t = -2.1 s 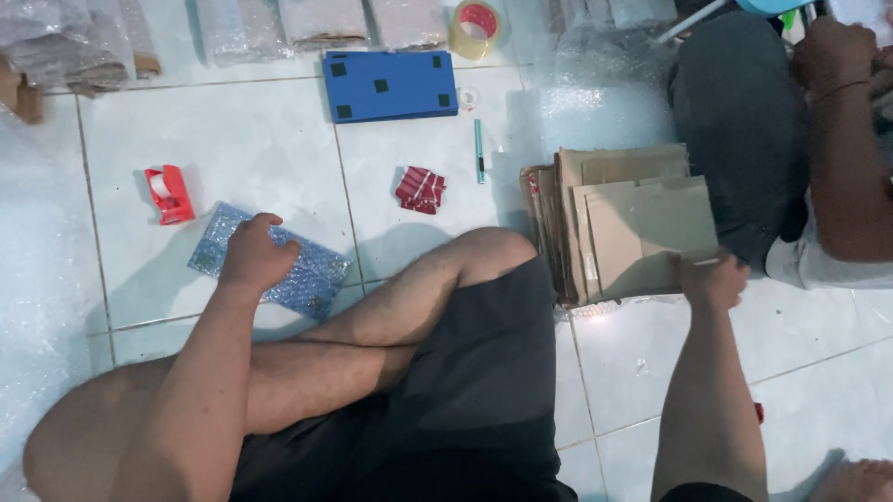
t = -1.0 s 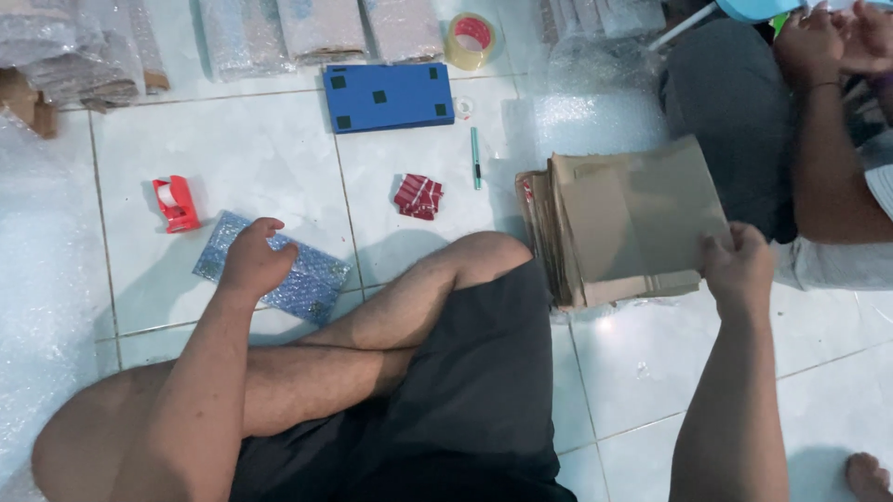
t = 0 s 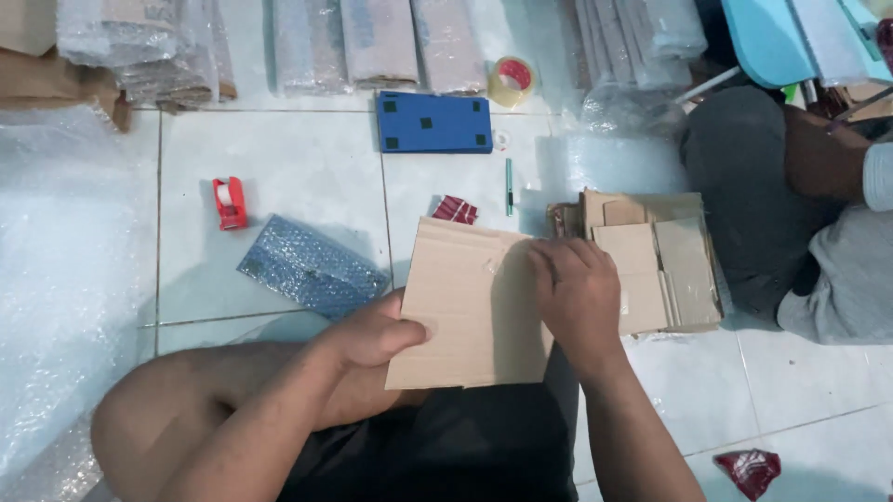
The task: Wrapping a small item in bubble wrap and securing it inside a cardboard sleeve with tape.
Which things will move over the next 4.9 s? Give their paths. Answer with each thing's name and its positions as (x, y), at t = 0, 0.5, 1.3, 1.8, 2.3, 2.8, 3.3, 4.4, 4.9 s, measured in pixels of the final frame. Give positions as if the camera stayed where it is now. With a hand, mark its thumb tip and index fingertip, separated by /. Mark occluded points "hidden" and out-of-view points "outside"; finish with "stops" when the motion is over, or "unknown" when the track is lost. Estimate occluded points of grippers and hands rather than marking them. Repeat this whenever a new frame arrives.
brown cardboard sheet: (472, 304) (473, 316) (433, 239) (312, 143) (320, 145) (303, 150) (315, 152) (385, 226) (374, 242)
bubble-wrapped blue item: (313, 268) (313, 268) (313, 268) (313, 268) (327, 271) (348, 244) (436, 221) (405, 192) (388, 214)
left hand: (418, 343)/(442, 307) (425, 346)/(448, 312) (377, 279)/(384, 239) (273, 177)/(266, 157) (281, 159)/(264, 155) (279, 177)/(261, 176) (322, 212)/(309, 218) (352, 290)/(363, 243) (356, 257)/(329, 235)
right hand: (528, 250)/(530, 250) (488, 282)/(487, 272) (651, 347)/(661, 320) (414, 200)/(438, 160) (373, 276)/(376, 261) (401, 236)/(389, 231) (482, 198)/(472, 193) (440, 192)/(438, 172) (421, 208)/(433, 191)

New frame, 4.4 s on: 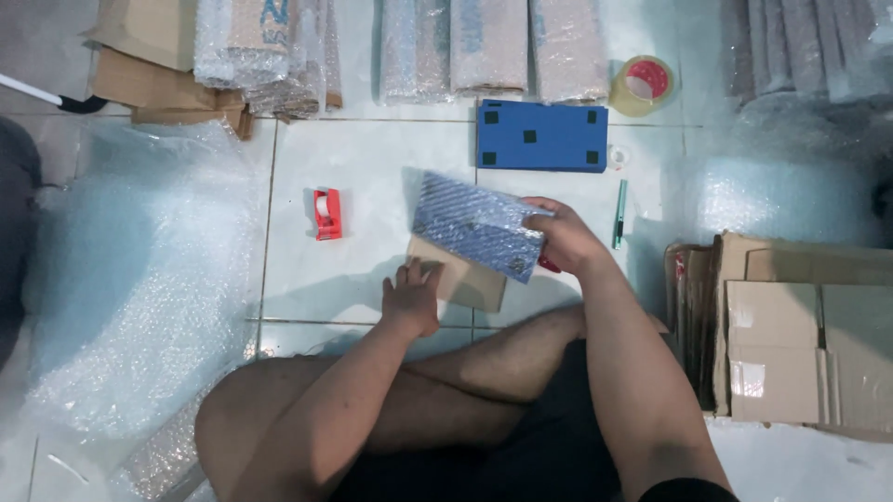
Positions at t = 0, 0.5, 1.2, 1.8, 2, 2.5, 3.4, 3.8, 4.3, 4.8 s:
brown cardboard sheet: (459, 259) (446, 278) stops
bubble-wrapped blue item: (481, 226) (462, 243) (441, 252) stops
left hand: (424, 319)/(437, 268) (429, 282)/(404, 257) (410, 254)/(382, 253) (417, 261)/(385, 261) (420, 261)/(387, 264) (423, 263)/(390, 269) (417, 274)/(389, 270) (417, 272)/(390, 270) (414, 270)/(389, 267) (412, 269)/(386, 263)
right hand: (521, 222)/(521, 197) (500, 232)/(515, 212) (486, 250)/(509, 225) (493, 245)/(519, 221) (495, 241)/(519, 216) (488, 249)/(514, 217) (490, 245)/(513, 215) (488, 248)/(514, 221) (492, 248)/(519, 222) (493, 251)/(521, 226)

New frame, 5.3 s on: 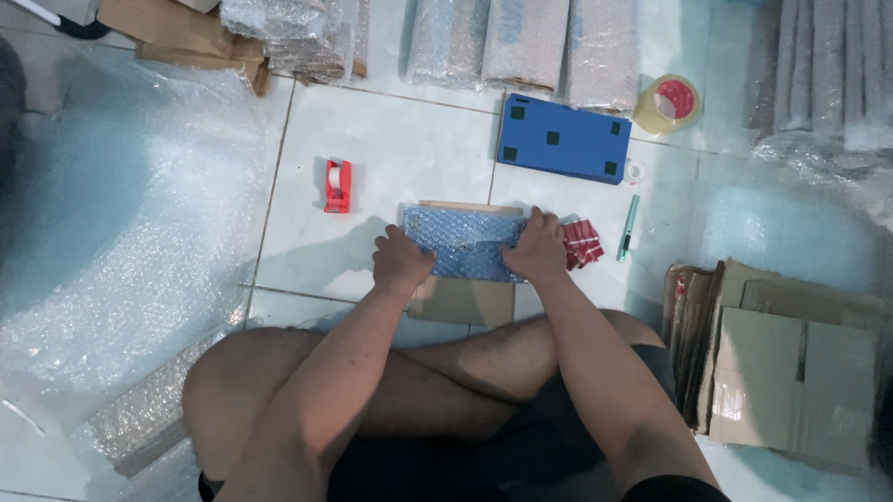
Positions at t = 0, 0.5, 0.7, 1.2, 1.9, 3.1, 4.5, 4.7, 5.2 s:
brown cardboard sheet: (466, 265) (466, 262) (466, 261) (470, 259) (468, 255) (455, 214) (478, 367) (609, 333) (591, 414)
bubble-wrapped blue item: (467, 244) (471, 236) (476, 230) (476, 229) (475, 220) (468, 198) (511, 335) (655, 340) (635, 412)
left hand: (428, 253)/(397, 239) (435, 269)/(398, 260) (428, 266)/(409, 266) (435, 279)/(416, 272) (426, 227)/(422, 226) (463, 214)/(449, 199) (501, 338)/(460, 299) (480, 263)/(477, 257) (489, 317)/(478, 321)
right hand: (500, 247)/(536, 212) (488, 246)/(516, 205) (492, 244)/(523, 206) (494, 244)/(522, 203) (492, 237)/(529, 207) (483, 239)/(488, 202) (518, 397)/(522, 358) (634, 370)/(639, 322) (636, 449)/(629, 384)

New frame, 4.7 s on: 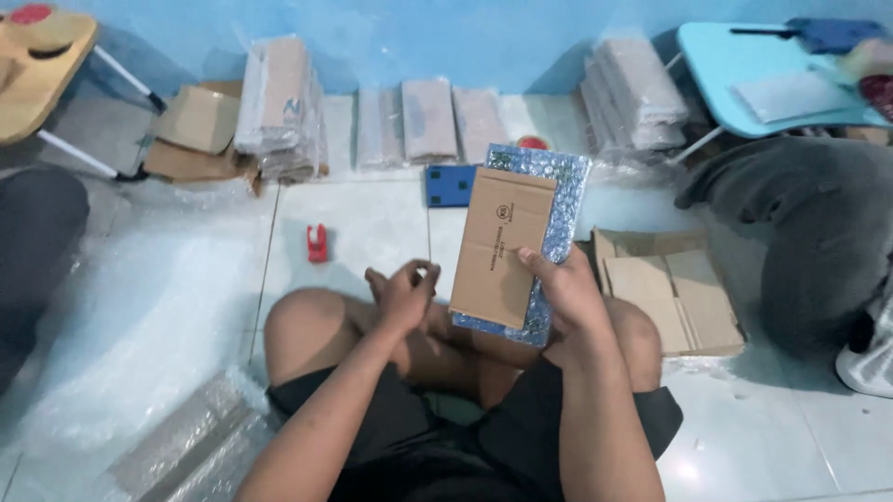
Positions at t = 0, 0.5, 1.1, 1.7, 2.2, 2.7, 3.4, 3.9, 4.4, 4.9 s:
brown cardboard sheet: (502, 248) (515, 261) (475, 120) (448, 151) (435, 130) (458, 163) (459, 185) (456, 181) (457, 143) (483, 121)
bubble-wrapped blue item: (525, 243) (519, 267) (418, 180) (441, 207) (435, 185) (453, 199) (459, 212) (456, 209) (455, 190) (456, 190)
clear packing tape roll with red core: (532, 144) (532, 144) (532, 144) (532, 144) (532, 144) (532, 144) (532, 144) (532, 144) (532, 144) (538, 92)
left hand: (436, 269)/(436, 272) (453, 311)/(447, 321) (390, 402)/(387, 389) (409, 225)/(397, 197) (409, 215)/(407, 209) (429, 219)/(416, 215) (439, 232)/(409, 212) (442, 229)/(414, 210) (446, 209)/(420, 195) (500, 149)/(490, 152)
right hand: (515, 256)/(519, 243) (516, 276)/(515, 264) (441, 207)/(431, 198) (453, 218)/(460, 220) (455, 198)/(489, 159) (477, 201)/(487, 209) (488, 226)/(500, 228) (490, 225)/(516, 217) (547, 177)/(559, 187) (570, 170)/(575, 180)

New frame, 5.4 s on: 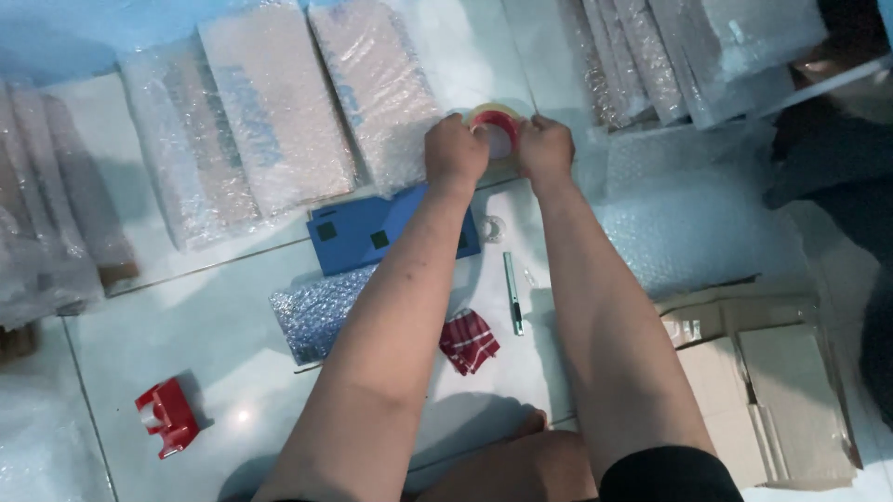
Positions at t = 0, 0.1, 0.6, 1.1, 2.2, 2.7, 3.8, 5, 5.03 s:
clear packing tape roll with red core: (495, 138) (497, 133) hidden outside outside outside outside outside outside
left hand: (477, 126)/(463, 124) (475, 127)/(467, 124) (418, 231)/(408, 209) (273, 377)/(256, 337) (262, 381)/(254, 352) (342, 478)/(325, 428) (334, 425)/(326, 417) (332, 425)/(313, 450) (333, 425)/(314, 448)
right hand: (522, 122)/(526, 119) (520, 124)/(515, 122) (497, 203)/(495, 183) (342, 381)/(385, 284) (306, 443)/(319, 434) (336, 417)/(335, 415) (328, 422)/(306, 439) (348, 420)/(311, 430) (347, 421)/(313, 433)

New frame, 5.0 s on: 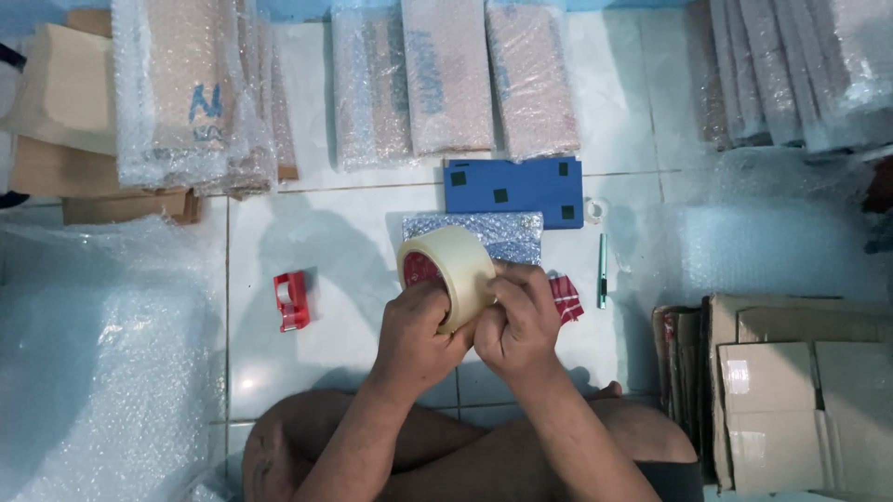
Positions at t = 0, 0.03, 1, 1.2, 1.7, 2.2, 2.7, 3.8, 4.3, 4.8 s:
clear packing tape roll with red core: (446, 276) (447, 276) (469, 296) (466, 300) (452, 331) (453, 336) (450, 339) (448, 348) (442, 344) (462, 315)
left hand: (475, 302)/(454, 321) (475, 303)/(455, 320) (479, 350)/(464, 300) (460, 333)/(438, 279) (453, 301)/(451, 285) (467, 312)/(458, 291) (468, 317)/(457, 293) (468, 321)/(460, 299) (463, 317)/(452, 292) (454, 315)/(448, 291)
right hand: (505, 291)/(480, 287) (504, 291)/(480, 290) (488, 335)/(490, 279) (490, 337)/(503, 291) (441, 388)/(471, 310) (443, 394)/(485, 336) (443, 404)/(483, 334) (458, 385)/(472, 335) (461, 371)/(474, 341) (467, 337)/(478, 284)

